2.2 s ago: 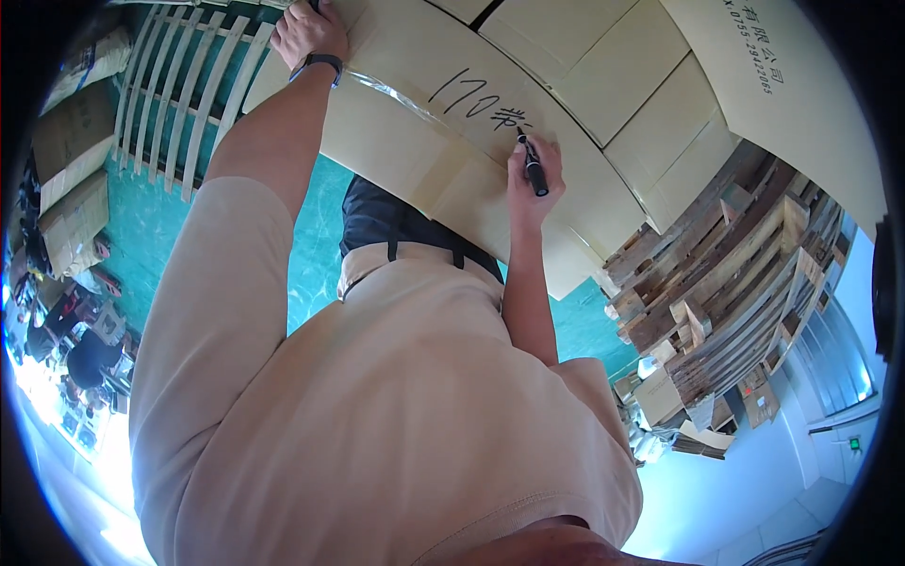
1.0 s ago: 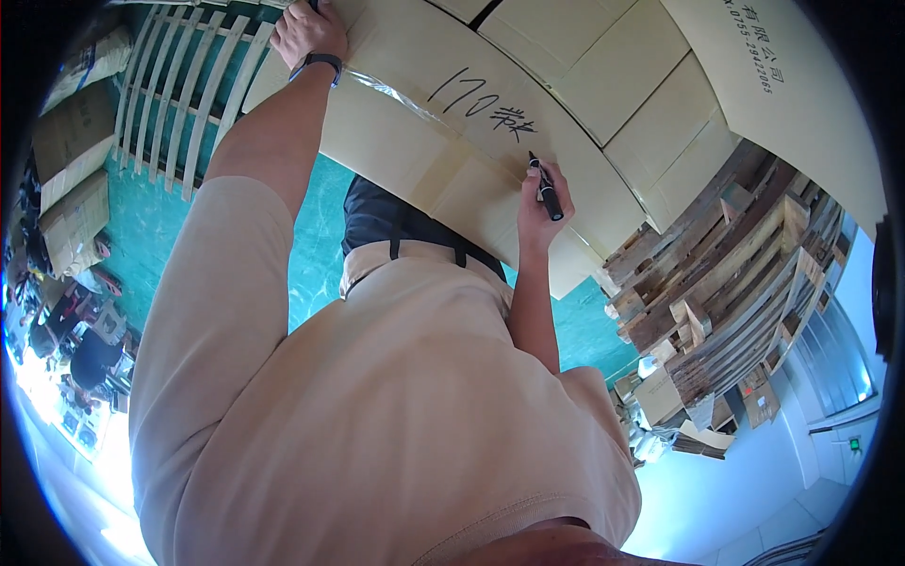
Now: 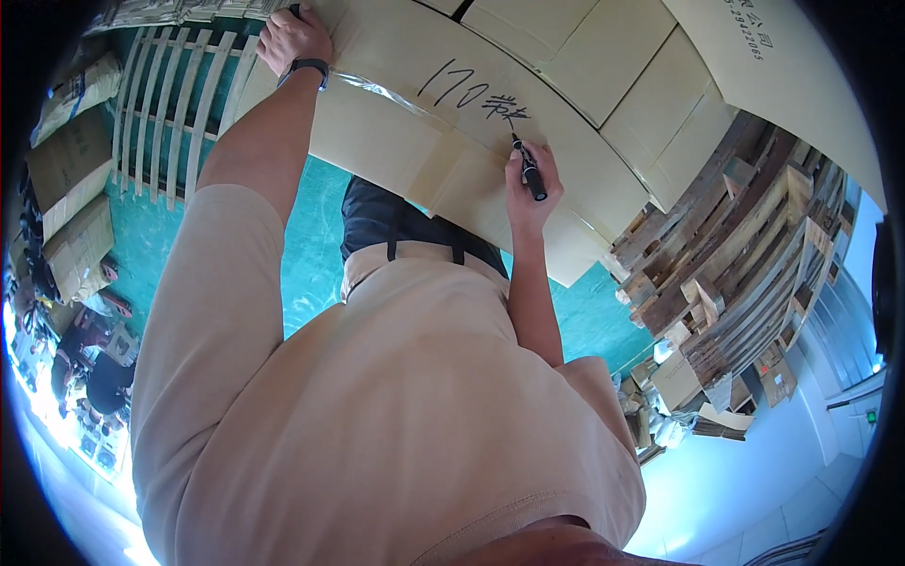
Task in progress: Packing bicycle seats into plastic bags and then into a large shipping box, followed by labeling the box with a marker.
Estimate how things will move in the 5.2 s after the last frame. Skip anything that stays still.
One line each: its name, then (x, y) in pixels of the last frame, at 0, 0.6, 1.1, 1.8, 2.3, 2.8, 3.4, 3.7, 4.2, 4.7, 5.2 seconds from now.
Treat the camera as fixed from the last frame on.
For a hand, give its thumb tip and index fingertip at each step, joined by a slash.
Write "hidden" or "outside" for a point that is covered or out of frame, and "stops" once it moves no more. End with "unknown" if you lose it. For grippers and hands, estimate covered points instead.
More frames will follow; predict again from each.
black marker pen: (529, 168) (550, 184) (544, 181) (556, 186) (556, 190) (545, 193) (554, 195) (556, 200) (552, 187) (554, 220) (422, 308)
black marker cap: (296, 10) (296, 10) (295, 9) (293, 10) (293, 10) (295, 9) (294, 10) (295, 5) (307, 108) (329, 209) (355, 292)
left hand: (306, 6)/(286, 17) (309, 5)/(288, 16) (308, 4)/(287, 16) (307, 5)/(285, 17) (307, 6)/(285, 17) (307, 4)/(286, 15) (307, 5)/(284, 15) (309, 2)/(287, 14) (237, 44)/(239, 47) (336, 269)/(333, 269) (353, 300)/(355, 283)
right hand: (518, 156)/(526, 147) (533, 167)/(538, 160) (532, 166)/(538, 160) (548, 170)/(556, 163) (546, 174)/(554, 166) (540, 178)/(549, 171) (543, 179)/(551, 172) (545, 188)/(553, 180) (543, 176)/(555, 167) (544, 210)/(550, 203) (408, 311)/(405, 304)

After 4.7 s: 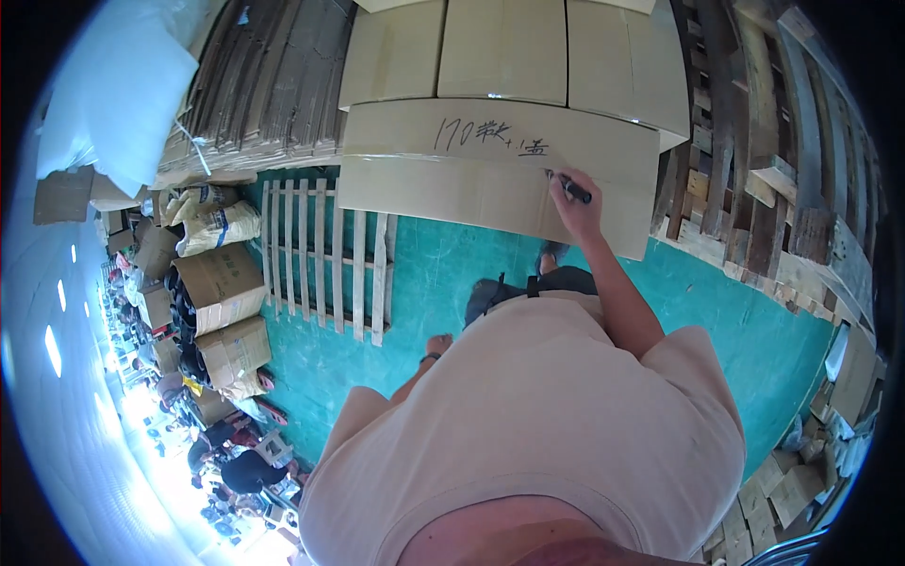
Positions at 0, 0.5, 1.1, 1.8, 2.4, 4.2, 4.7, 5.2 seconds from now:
black marker pen: (570, 187) (493, 306) (400, 456) (378, 547) outside hidden hidden hidden
black marker cap: (416, 253) (451, 323) (405, 473) (390, 555) outside hidden hidden hidden
left hand: (453, 330)/(453, 334) (448, 328)/(452, 316) (410, 476)/(406, 471) (387, 554)/(388, 554) outside outside outside outside
right hand: (555, 181)/(558, 174) (480, 309)/(480, 308) (397, 462)/(401, 463) (380, 545)/(385, 544) outside outside outside outside

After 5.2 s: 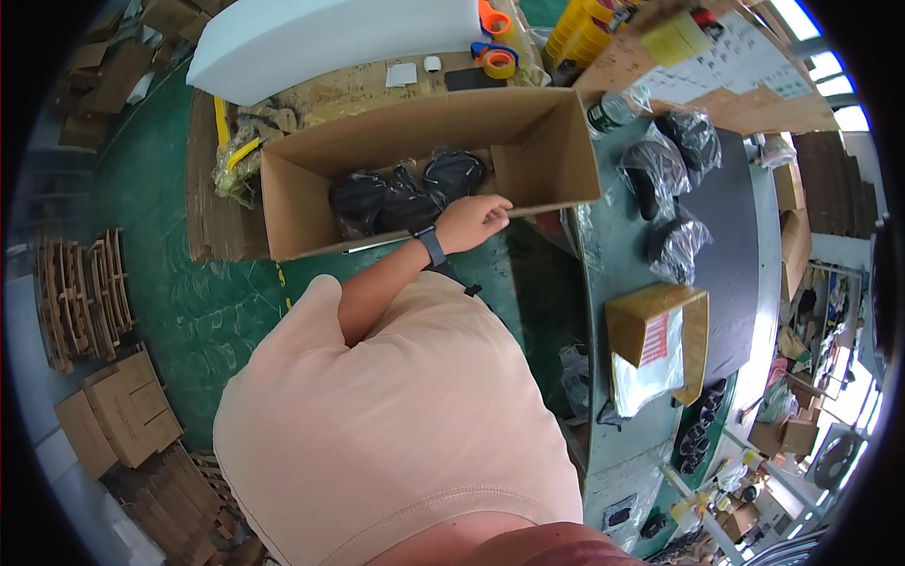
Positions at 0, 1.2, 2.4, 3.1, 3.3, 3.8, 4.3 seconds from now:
black bicycle seat: (693, 444) (693, 444) (693, 444) (693, 444) (693, 444) (684, 431) (647, 453)
left hand: (504, 222)/(507, 209) (316, 48)/(306, 48) (644, 359)/(668, 343) (694, 393)/(699, 376) (695, 392)/(688, 372) (692, 389)/(689, 371) (690, 384)/(693, 369)
right hand: (521, 355)/(518, 358) (439, 293)/(441, 300) (510, 406)/(510, 403) (608, 448)/(604, 446) (650, 456)/(647, 453) (700, 440)/(691, 433) (642, 470)/(638, 459)

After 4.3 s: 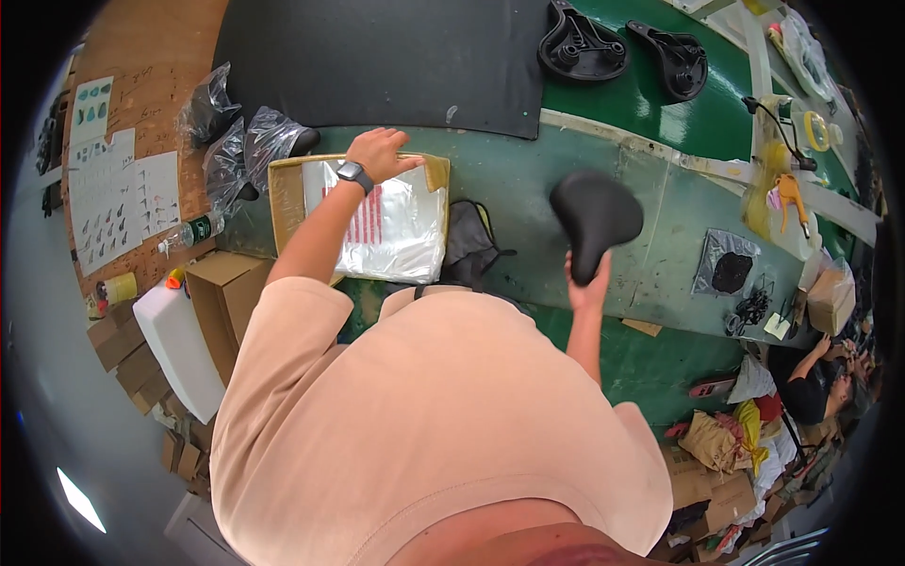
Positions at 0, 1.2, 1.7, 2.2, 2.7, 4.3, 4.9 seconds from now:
black bicycle seat: (594, 219) (519, 280) (407, 244) (459, 221) (402, 228) (212, 177) (212, 177)
black bicycle seat: (580, 47) (580, 47) (580, 47) (580, 47) (580, 47) (580, 51) (538, 249)
clear plastic bag: (385, 219) (379, 206) (340, 230) (369, 263) (331, 216) (213, 175) (213, 175)
clear plastic bag: hidden hidden hidden hidden hidden (342, 200) (364, 207)
left hand: (420, 160)/(405, 143) (400, 221)/(405, 214) (389, 280)/(387, 266) (279, 304)/(285, 303) (285, 298)/(283, 283) (309, 197)/(312, 183) (435, 226)/(435, 217)
right hand: (609, 249)/(587, 243) (542, 287)/(517, 286) (406, 318)/(397, 294) (451, 319)/(424, 300) (374, 330)/(373, 284) (569, 38)/(610, 50) (546, 281)/(535, 268)

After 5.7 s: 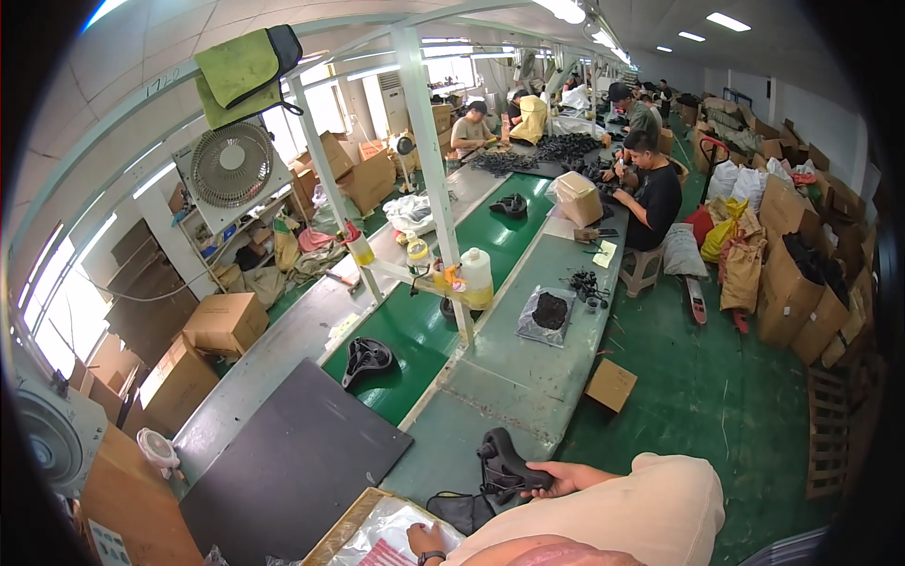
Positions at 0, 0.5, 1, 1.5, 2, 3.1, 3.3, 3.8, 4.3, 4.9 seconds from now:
black bicycle seat: (509, 468) (507, 481) (497, 506) (373, 528) (339, 563) (369, 549) (346, 552) outside outside outside
clear plastic bag: (396, 541) (397, 542) (397, 542) outside outside (354, 557) (335, 554) outside outside outside
left hand: (431, 525)/(422, 528) (435, 528)/(430, 529) (388, 544)/(384, 539) outside outside outside outside outside outside outside/(416, 554)
right hand: (527, 468)/(523, 484) (501, 502)/(509, 507) (504, 515)/(501, 523) (411, 560)/(397, 562) outside outside outside outside outside (432, 438)/(432, 424)

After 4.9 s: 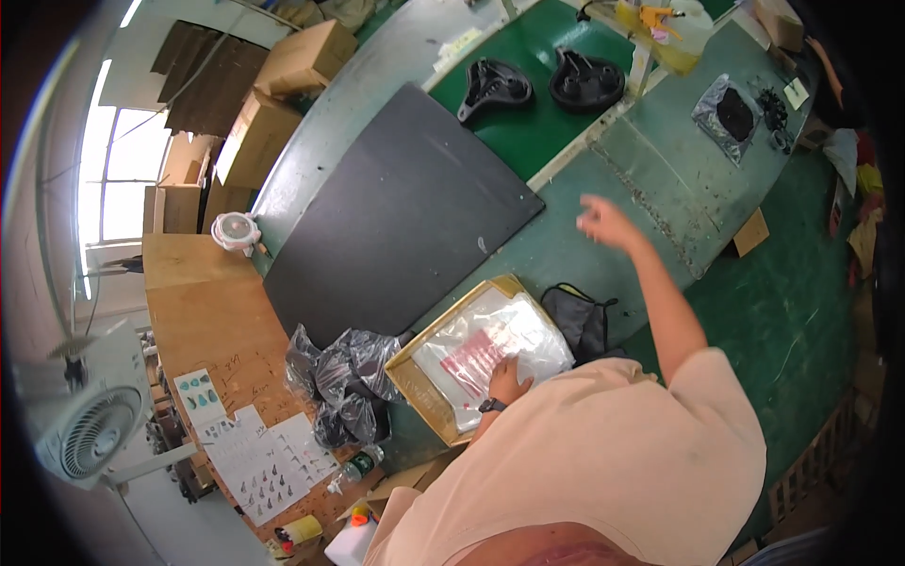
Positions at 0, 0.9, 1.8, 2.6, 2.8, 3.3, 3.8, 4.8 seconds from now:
black bicycle seat with springs: (585, 82) (594, 169) (604, 310) (447, 441) (414, 453) (387, 489) (396, 471) (312, 441)
clear plastic bag: (488, 351) (493, 358) (493, 346) (442, 426) (426, 449) (357, 450) (388, 455) (310, 441)
left hand: (529, 376)/(514, 352) (511, 363)/(501, 353) (517, 393)/(514, 388) (398, 460)/(397, 454) (400, 480)/(397, 470) (354, 500)/(356, 496) (392, 502)/(375, 500) (453, 482)/(451, 478)
right hand: (580, 221)/(582, 199) (631, 162)/(611, 168) (638, 337)/(609, 328) (516, 455)/(493, 428) (478, 460)/(464, 443) (433, 490)/(398, 467) (428, 467)/(427, 452) (438, 455)/(428, 445)

